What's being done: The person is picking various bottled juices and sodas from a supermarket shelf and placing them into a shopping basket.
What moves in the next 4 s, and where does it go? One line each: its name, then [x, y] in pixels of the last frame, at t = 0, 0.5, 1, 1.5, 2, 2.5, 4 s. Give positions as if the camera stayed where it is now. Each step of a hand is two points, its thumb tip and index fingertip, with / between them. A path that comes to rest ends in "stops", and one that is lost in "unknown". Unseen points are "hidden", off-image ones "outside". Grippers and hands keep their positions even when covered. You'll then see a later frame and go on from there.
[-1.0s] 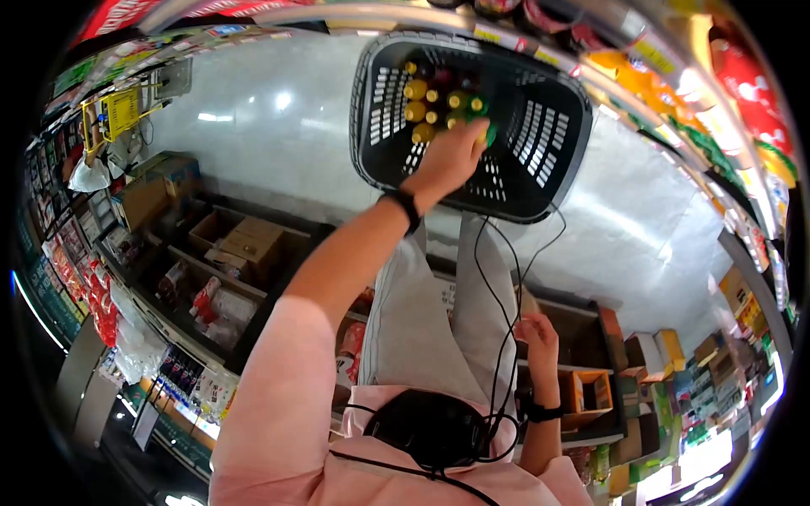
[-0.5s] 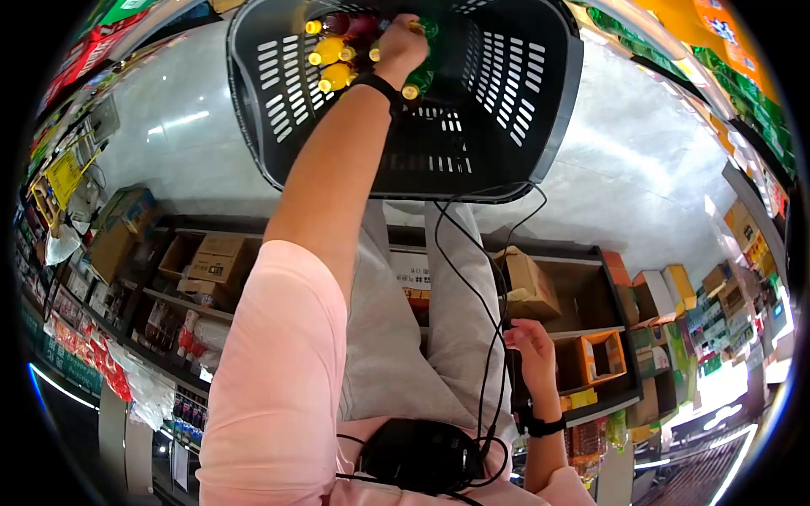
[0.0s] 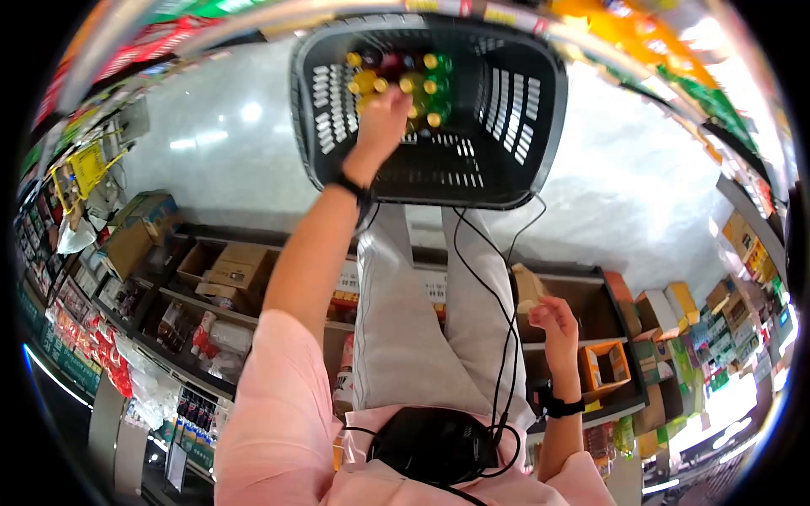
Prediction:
green soda bottle with yellow cap: hidden hidden hidden hidden outside [520, 438] [452, 167]
left hand: [412, 99]/[404, 83] [215, 357]/[221, 348] [180, 448]/[166, 437] [209, 453]/[197, 441] unknown
right hand: [544, 307]/[540, 297] [707, 433]/[740, 411] unknown

